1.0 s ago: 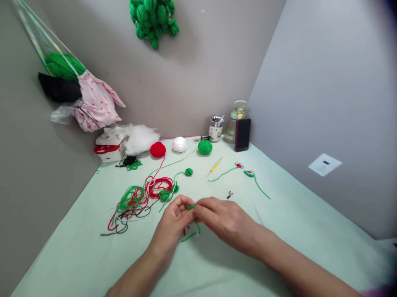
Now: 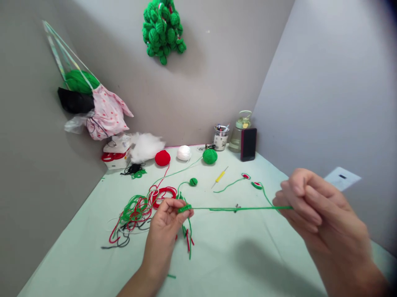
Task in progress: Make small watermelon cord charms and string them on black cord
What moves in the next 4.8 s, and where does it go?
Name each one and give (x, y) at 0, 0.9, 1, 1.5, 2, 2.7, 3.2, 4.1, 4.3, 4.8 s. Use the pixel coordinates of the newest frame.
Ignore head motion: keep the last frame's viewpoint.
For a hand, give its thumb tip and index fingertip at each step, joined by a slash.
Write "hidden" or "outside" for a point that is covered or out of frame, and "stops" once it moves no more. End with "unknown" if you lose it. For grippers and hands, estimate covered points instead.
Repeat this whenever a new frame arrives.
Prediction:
crocheted watermelon slice charm: (185, 209) (198, 223) (197, 224) (199, 222) (202, 225) (200, 224) (201, 225) (204, 228) stops
needle threaded with green yarn: (292, 206) (206, 209) (206, 211) (206, 209) (211, 203) (218, 208) (214, 215) (211, 222) (212, 221) (208, 225)
left hand: (188, 208)/(181, 208) (205, 225)/(194, 222) (205, 225)/(195, 222) (206, 225)/(198, 221) (207, 225)/(202, 225) (202, 221)/(203, 222) (203, 222)/(201, 220) (206, 224)/(203, 223) (205, 224)/(202, 223) (207, 227)/(203, 225)
right hand: (303, 184)/(298, 197) (211, 226)/(202, 222) (211, 226)/(202, 225) (211, 226)/(202, 222) (210, 227)/(210, 226) (223, 211)/(214, 208) (222, 210)/(216, 217) (218, 218)/(212, 223) (219, 217)/(213, 223) (216, 221)/(210, 226)

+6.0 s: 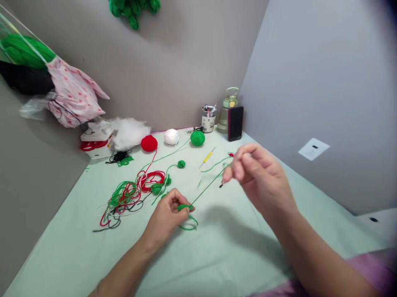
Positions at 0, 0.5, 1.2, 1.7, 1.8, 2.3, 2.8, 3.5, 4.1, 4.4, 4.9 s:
crocheted watermelon slice charm: (184, 208) (193, 206) (193, 207) (194, 209) (194, 208) (194, 209) (194, 210) (194, 210) (192, 205) (186, 203) (190, 213)
needle threaded with green yarn: (228, 165) (217, 180) (202, 195) (203, 198) (203, 198) (202, 201) (199, 207) (199, 206) (195, 202) (207, 185) (230, 154)
left hand: (192, 210)/(184, 206) (195, 206)/(194, 204) (192, 205)/(196, 204) (194, 206)/(197, 206) (194, 206)/(197, 206) (194, 207)/(197, 206) (193, 206)/(197, 207) (195, 208)/(197, 207) (194, 204)/(188, 203) (194, 203)/(186, 202) (196, 214)/(188, 211)
right hand: (241, 154)/(240, 161) (222, 178)/(221, 182) (210, 194)/(207, 201) (211, 196)/(208, 203) (211, 196)/(207, 203) (211, 197)/(208, 204) (205, 200)/(203, 207) (205, 202)/(202, 208) (199, 200)/(189, 203) (194, 204)/(191, 208) (241, 149)/(242, 156)

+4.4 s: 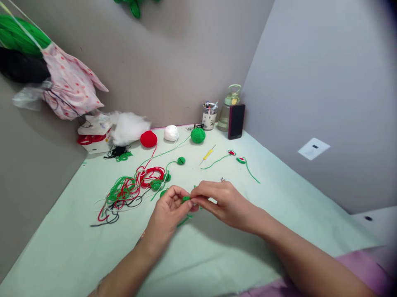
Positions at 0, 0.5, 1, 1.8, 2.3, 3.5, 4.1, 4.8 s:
crocheted watermelon slice charm: (187, 199) (190, 209) (194, 203) (197, 207) (193, 198) (198, 203) stops
needle threaded with green yarn: (209, 181) (233, 151) (205, 192) (201, 201) (194, 192) (201, 199) stops
left hand: (195, 199)/(186, 199) (197, 211)/(189, 207) (199, 202)/(194, 201) (196, 203)/(198, 204) (195, 198)/(193, 198) (196, 203)/(198, 200) stops
right hand: (195, 200)/(192, 204) (245, 146)/(246, 153) (212, 188)/(211, 193) (209, 198)/(205, 205) (201, 194)/(195, 194) (209, 192)/(206, 199) stops

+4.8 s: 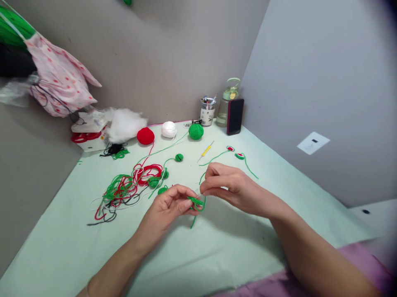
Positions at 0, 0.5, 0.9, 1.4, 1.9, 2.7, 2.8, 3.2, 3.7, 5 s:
needle threaded with green yarn: (199, 196) (197, 198) (190, 195) (203, 184) (217, 172) (200, 193) (200, 193) (198, 195) (191, 188) (200, 186)
left hand: (193, 199)/(197, 199) (194, 199)/(196, 199) (192, 197)/(188, 196) (196, 206)/(186, 202) (195, 201)/(188, 199) (191, 198)/(192, 199) (190, 198)/(192, 199) (192, 198)/(193, 199) (191, 195)/(188, 195) (193, 198)/(191, 195)
right hand: (206, 190)/(203, 197) (202, 194)/(199, 199) (196, 196)/(189, 197) (205, 179)/(204, 185) (219, 166)/(219, 170) (209, 185)/(206, 193) (209, 185)/(206, 194) (206, 188)/(202, 196) (199, 190)/(192, 189) (206, 182)/(204, 187)

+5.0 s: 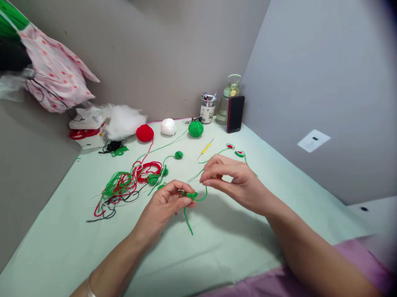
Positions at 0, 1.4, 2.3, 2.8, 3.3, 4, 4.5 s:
crocheted watermelon slice charm: (190, 196) (190, 196) (190, 195) (188, 196) (188, 196) (188, 203) (190, 202)
needle threaded with green yarn: (200, 183) (187, 190) (212, 171) (196, 189) (191, 191) (185, 196) (239, 150)
left hand: (193, 195)/(191, 192) (191, 192)/(189, 196) (191, 192)/(190, 193) (190, 192)/(191, 195) (191, 192)/(190, 193) (194, 197)/(190, 201) (191, 197)/(186, 201)
right hand: (206, 179)/(204, 184) (195, 188)/(187, 191) (216, 167)/(215, 172) (204, 183)/(201, 190) (195, 188)/(195, 191) (195, 192)/(189, 196) (245, 134)/(244, 145)

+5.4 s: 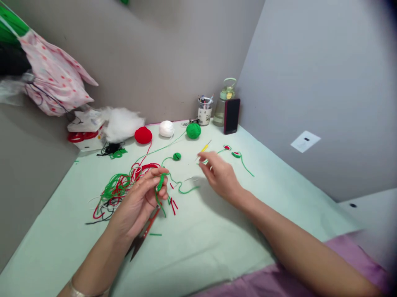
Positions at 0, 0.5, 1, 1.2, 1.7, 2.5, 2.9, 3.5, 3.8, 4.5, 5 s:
crocheted watermelon slice charm: (161, 182) (164, 183) (163, 178) (166, 181) (176, 186) (145, 187) (131, 239) hidden hidden hidden hidden
needle threaded with green yarn: (191, 178) (191, 178) hidden hidden hidden hidden hidden (173, 183) (176, 184) (211, 148) (261, 121)
orange-handled thread snips: (145, 232) (153, 237) (180, 188) (179, 182) (181, 184) hidden hidden hidden (203, 187) stops
left hand: (163, 178)/(166, 173) (166, 180)/(168, 172) (164, 176)/(163, 168) (168, 178)/(165, 169) (175, 185)/(172, 173) (153, 171)/(155, 168) (162, 180)/(164, 179) (168, 182)/(171, 181) (173, 183)/(174, 190) (191, 202)/(188, 203) (190, 197)/(191, 199)
right hand: (202, 167)/(196, 162) (165, 241)/(165, 240) (185, 189)/(182, 202) (183, 183)/(183, 194) (183, 186)/(184, 194) (189, 183)/(185, 186) (183, 185)/(184, 189) (180, 181)/(182, 185) (180, 183)/(180, 188) (213, 144)/(214, 151) (257, 123)/(258, 128)

